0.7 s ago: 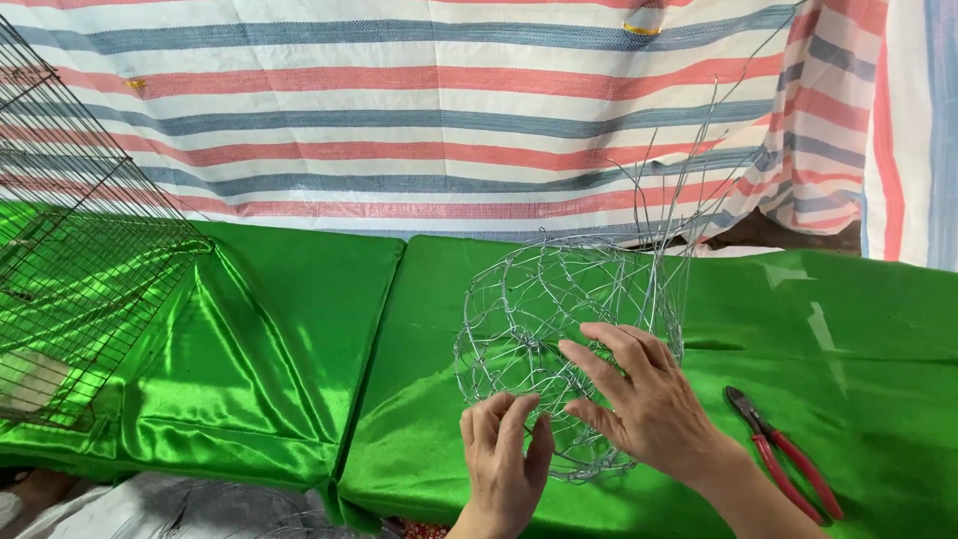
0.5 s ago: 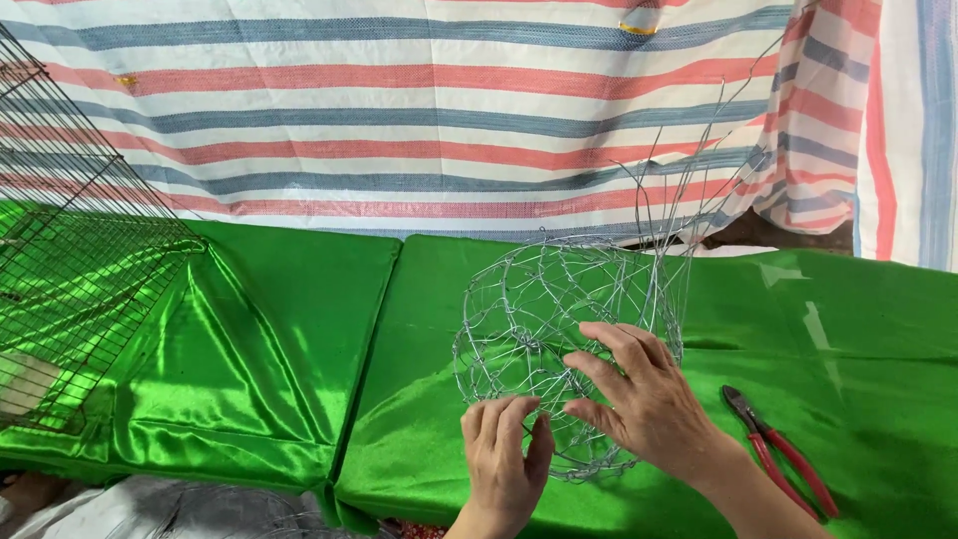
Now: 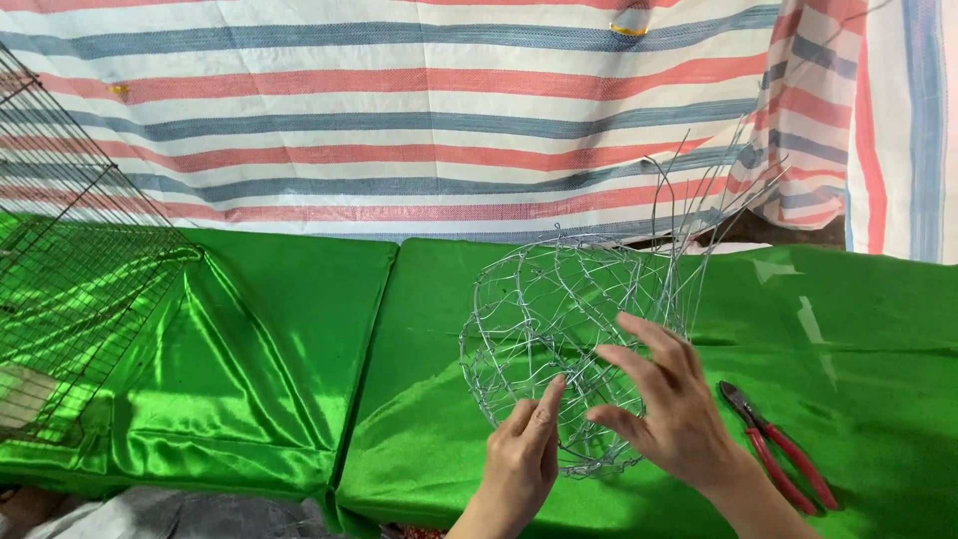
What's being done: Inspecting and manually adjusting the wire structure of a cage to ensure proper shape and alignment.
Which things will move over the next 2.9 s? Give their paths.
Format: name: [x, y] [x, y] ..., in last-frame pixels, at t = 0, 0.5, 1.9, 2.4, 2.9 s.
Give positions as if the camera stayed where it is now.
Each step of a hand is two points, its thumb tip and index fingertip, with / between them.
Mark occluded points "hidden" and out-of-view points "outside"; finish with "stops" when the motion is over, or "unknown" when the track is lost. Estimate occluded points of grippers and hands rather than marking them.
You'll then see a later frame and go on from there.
round woven wire cage: [569, 352] [577, 345] [588, 361] [593, 366] [601, 373]
red-handled wire cutters: [768, 439] [765, 432] [741, 514] [737, 500] [755, 506]
left hand: [553, 421]/[553, 387] [546, 419]/[546, 383] [590, 466]/[595, 430] [603, 478]/[614, 439] [609, 485]/[628, 449]
right hand: [598, 411]/[612, 352] [759, 477]/[773, 466] outside outside/[761, 524] outside

